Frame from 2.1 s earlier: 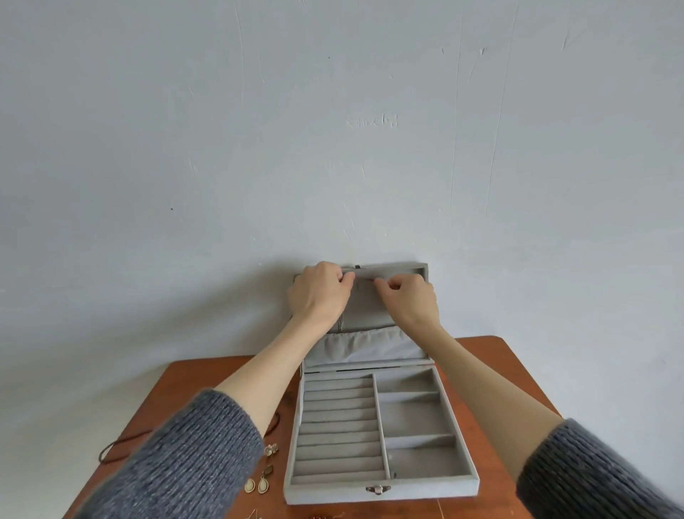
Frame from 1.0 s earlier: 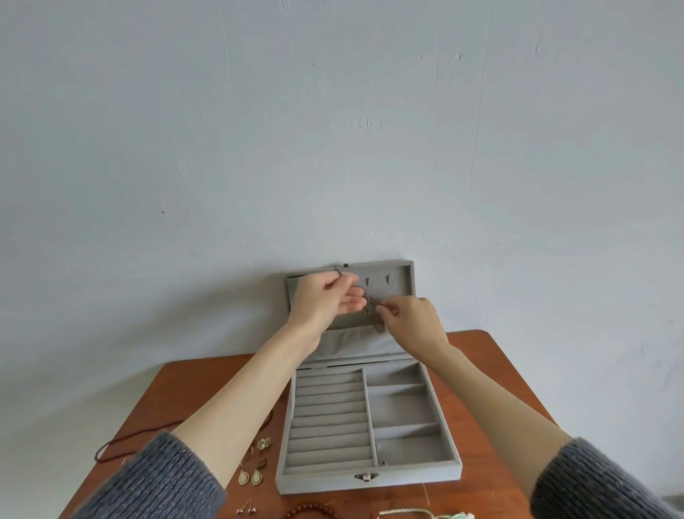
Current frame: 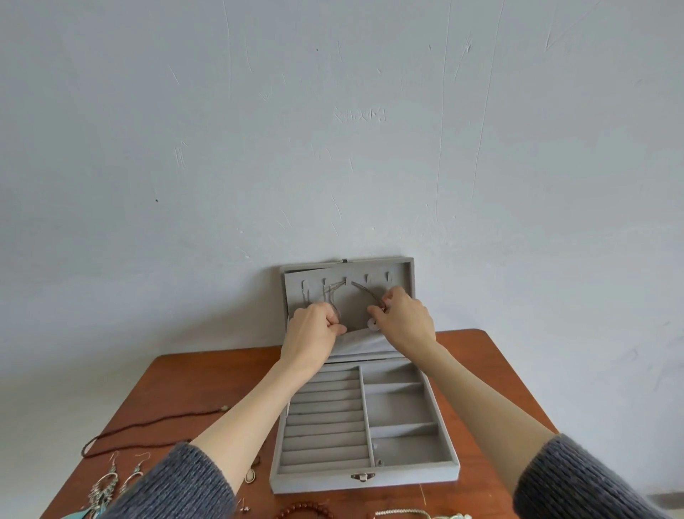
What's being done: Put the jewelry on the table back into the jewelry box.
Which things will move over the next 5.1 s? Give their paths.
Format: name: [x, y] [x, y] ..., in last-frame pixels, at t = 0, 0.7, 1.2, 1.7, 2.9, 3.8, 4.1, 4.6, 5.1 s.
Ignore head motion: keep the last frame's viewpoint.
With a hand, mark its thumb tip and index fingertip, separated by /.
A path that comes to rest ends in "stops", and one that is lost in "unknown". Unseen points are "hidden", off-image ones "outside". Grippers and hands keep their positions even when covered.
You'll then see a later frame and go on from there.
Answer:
large pearl earring: hidden hidden [200, 442] [200, 442] [200, 442] [201, 429] [261, 399] [301, 376] [301, 378]
large pearl earring: hidden hidden hidden hidden [200, 462] [228, 432] [303, 381] [324, 362] [316, 373]
left hand: [345, 323]/[338, 325] [337, 313]/[333, 332] [341, 309]/[339, 314] [341, 311]/[338, 315] [170, 455]/[184, 425] [202, 426]/[204, 423] [264, 400]/[261, 397] [302, 363]/[305, 354] [305, 364]/[305, 357]
right hand: [372, 304]/[385, 301] [368, 310]/[375, 312] [362, 312]/[364, 311] [361, 310]/[358, 319] [204, 451]/[210, 425] [225, 422]/[228, 419] [303, 380]/[300, 371] [324, 360]/[324, 356] [315, 370]/[314, 364]

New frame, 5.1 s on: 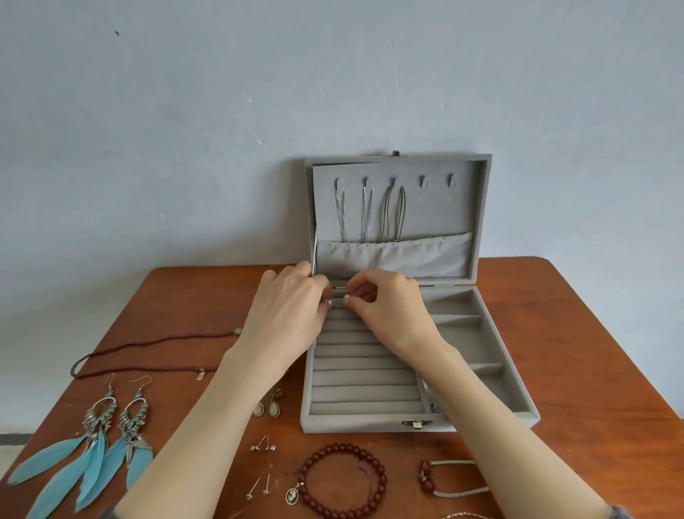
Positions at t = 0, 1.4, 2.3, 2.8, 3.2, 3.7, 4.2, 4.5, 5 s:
gold flower earring: hidden [259, 370] [262, 369] [260, 327] [342, 312] [376, 299] [382, 312] [383, 306] [381, 302]
gold flower earring: hidden [280, 373] [274, 373] [334, 310] [381, 294] [394, 301] stops
left hand: [334, 288]/[333, 279] [276, 289]/[288, 278] [274, 366]/[277, 352] [267, 319]/[266, 315] [350, 290]/[348, 280] [378, 290]/[377, 288] [379, 290]/[385, 293] [378, 287]/[385, 285] [378, 282]/[379, 277]
right hand: [346, 295]/[344, 288] [327, 295]/[322, 283] [270, 362]/[265, 347] [337, 309]/[334, 305] [384, 290]/[375, 285] [394, 291]/[385, 293] [398, 293]/[384, 291] [395, 297]/[389, 291] [400, 295]/[387, 289]

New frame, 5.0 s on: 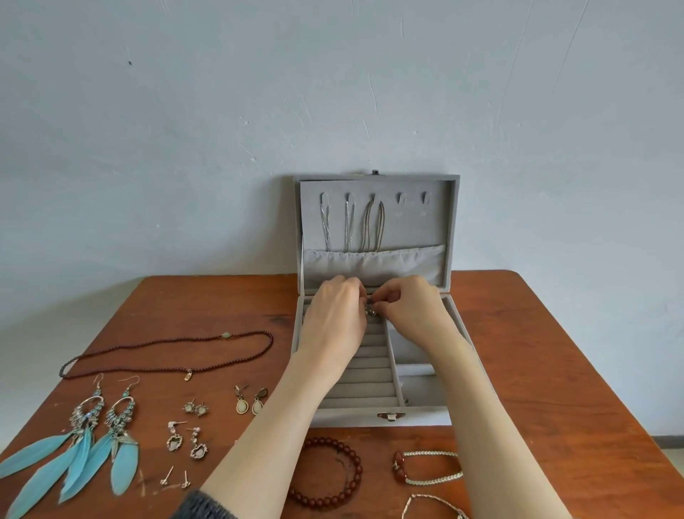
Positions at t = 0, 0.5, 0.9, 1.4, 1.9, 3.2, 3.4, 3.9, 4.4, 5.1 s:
small pale green stud earring: [189, 408] [189, 408] [189, 408] [192, 408] [240, 359] [317, 323] stops
small pale green stud earring: [201, 410] [201, 410] [201, 410] [199, 410] [310, 299] [329, 322] stops
left hand: [359, 288]/[361, 284] [237, 307]/[246, 299] [202, 379]/[211, 378] [200, 411]/[199, 400] [244, 358]/[241, 359] [319, 308]/[316, 305] [318, 306]/[314, 301] [313, 295]/[311, 293] [233, 358]/[248, 354] [246, 380]/[246, 385]
right hand: [380, 301]/[368, 296] [268, 313]/[261, 306] [228, 367]/[226, 372] [188, 396]/[193, 391] [312, 302]/[305, 301] [332, 308]/[328, 307] [331, 306]/[328, 307] [315, 291]/[317, 294] [252, 354]/[248, 349] [252, 378]/[254, 379]

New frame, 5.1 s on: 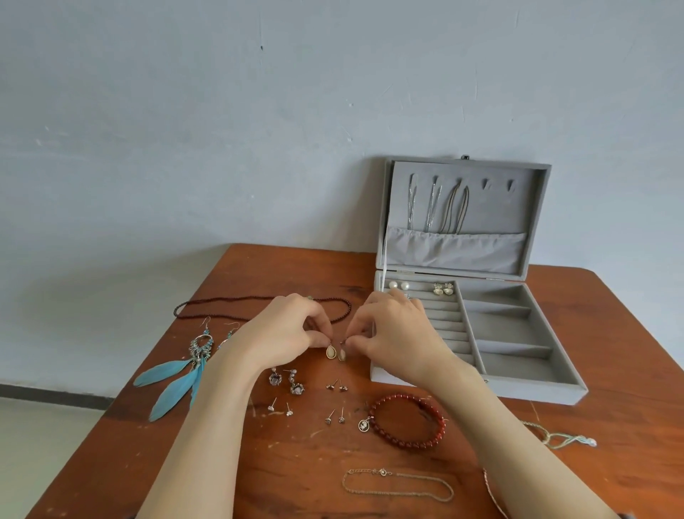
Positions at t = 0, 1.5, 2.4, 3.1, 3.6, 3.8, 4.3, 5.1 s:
cream teardrop earring: [331, 351] [433, 312] stops
cream teardrop earring: [343, 353] [453, 315] [452, 309] stops
silver rose drop earring: [275, 378] [275, 378] [275, 378] [275, 378] [275, 378] [275, 378] [276, 377] [299, 353]
silver rose drop earring: [296, 387] [296, 387] [296, 387] [296, 387] [296, 387] [296, 387] [301, 382] [322, 331]
left hand: [334, 336]/[336, 339] [438, 293]/[444, 294] [438, 287]/[437, 287] [396, 259]/[390, 257] [293, 318]/[293, 303] [286, 337]/[287, 334] [289, 359]/[284, 361] [308, 342]/[296, 346]
right hand: [341, 334]/[342, 336] [455, 298]/[442, 300] [455, 290]/[446, 292] [403, 265]/[404, 269] [315, 345]/[317, 361] [290, 366]/[294, 373] [291, 352]/[291, 351] [324, 321]/[326, 327]

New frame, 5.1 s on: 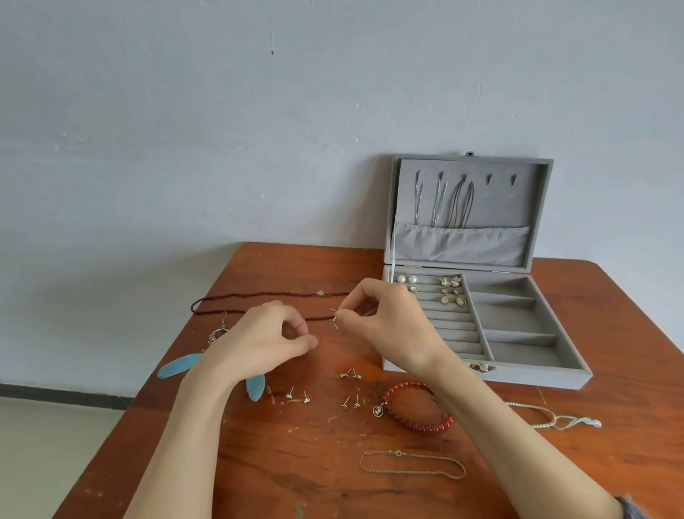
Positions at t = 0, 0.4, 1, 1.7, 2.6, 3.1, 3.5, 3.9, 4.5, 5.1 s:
silver rose drop earring: [314, 345] [371, 308] [414, 307] [409, 306] stops
silver rose drop earring: [337, 322] [402, 300] [440, 323] [426, 310] [422, 305] stops
left hand: [322, 334]/[311, 339] [379, 298]/[379, 290] [417, 293]/[422, 288] [412, 288]/[412, 284] [413, 281]/[407, 280] [412, 291]/[414, 275] [414, 295]/[415, 280] [403, 281]/[399, 258] [342, 339]/[340, 328] [354, 366]/[351, 362]
right hand: [338, 314]/[340, 319] [406, 286]/[400, 284] [447, 312]/[433, 313] [428, 292]/[412, 290] [425, 289]/[417, 290] [421, 292]/[411, 279] [420, 297]/[409, 286] [414, 286]/[408, 278] [356, 374]/[356, 374] [355, 370]/[357, 374]

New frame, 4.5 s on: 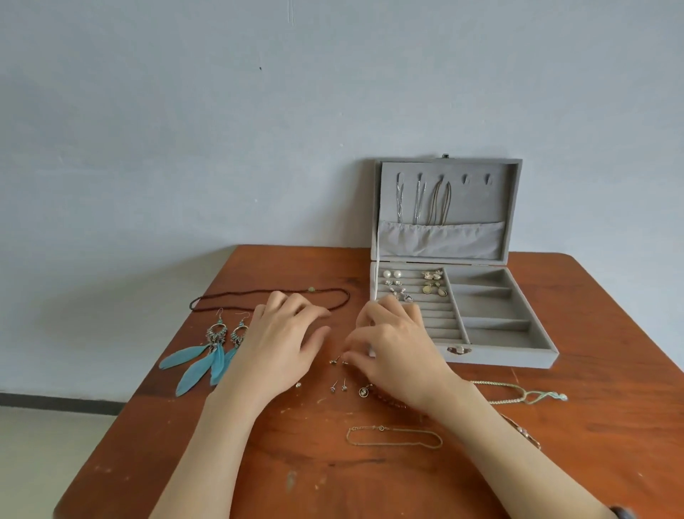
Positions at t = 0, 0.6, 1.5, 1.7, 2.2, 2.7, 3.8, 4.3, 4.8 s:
tiny bead stud earring: [333, 363] [335, 360] [400, 298] [423, 289] [433, 295] [431, 296] hidden [426, 308] [426, 308]
tiny bead stud earring: [344, 363] [344, 358] [436, 281] [446, 287] [440, 293] [437, 296] hidden [437, 308] [437, 308]
left hand: [330, 328]/[328, 320] [342, 352]/[339, 350] [402, 291]/[395, 296] [427, 280]/[417, 282] [433, 285]/[424, 281] [437, 289]/[426, 283] [368, 314]/[365, 304] [277, 367]/[282, 342] [284, 371]/[295, 358]
right hand: [343, 360]/[343, 360] [342, 356]/[344, 361] [436, 276]/[434, 281] [447, 279]/[446, 284] [441, 284]/[438, 287] [436, 287]/[436, 289] [407, 302]/[411, 291] [315, 370]/[316, 356] [290, 370]/[291, 366]

